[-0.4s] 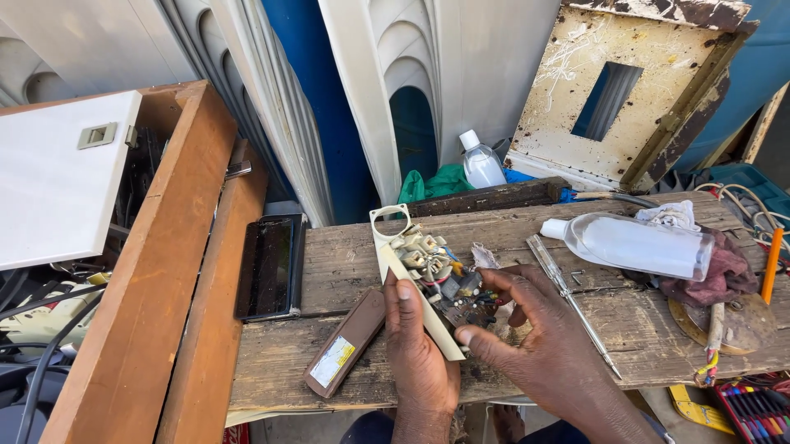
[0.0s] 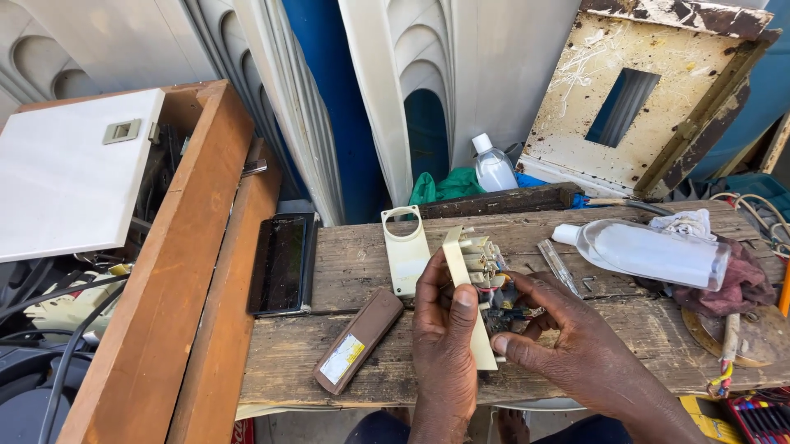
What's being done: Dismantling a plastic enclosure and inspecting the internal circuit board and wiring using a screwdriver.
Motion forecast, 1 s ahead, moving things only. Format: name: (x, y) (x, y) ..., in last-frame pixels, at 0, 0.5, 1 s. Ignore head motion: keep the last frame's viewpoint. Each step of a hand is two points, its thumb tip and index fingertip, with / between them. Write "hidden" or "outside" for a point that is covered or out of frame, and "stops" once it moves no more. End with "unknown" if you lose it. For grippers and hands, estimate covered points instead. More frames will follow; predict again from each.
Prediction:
cream plastic enclosure cover: (468, 297) (466, 296) (514, 266)
circuit board assembly with socket and wiring: (491, 286) (498, 277) (586, 240)
left hand: (464, 290)/(447, 251) (469, 292)/(436, 252) (540, 274)/(492, 255)
right hand: (497, 340)/(500, 277) (495, 325)/(512, 255) (559, 272)/(604, 225)

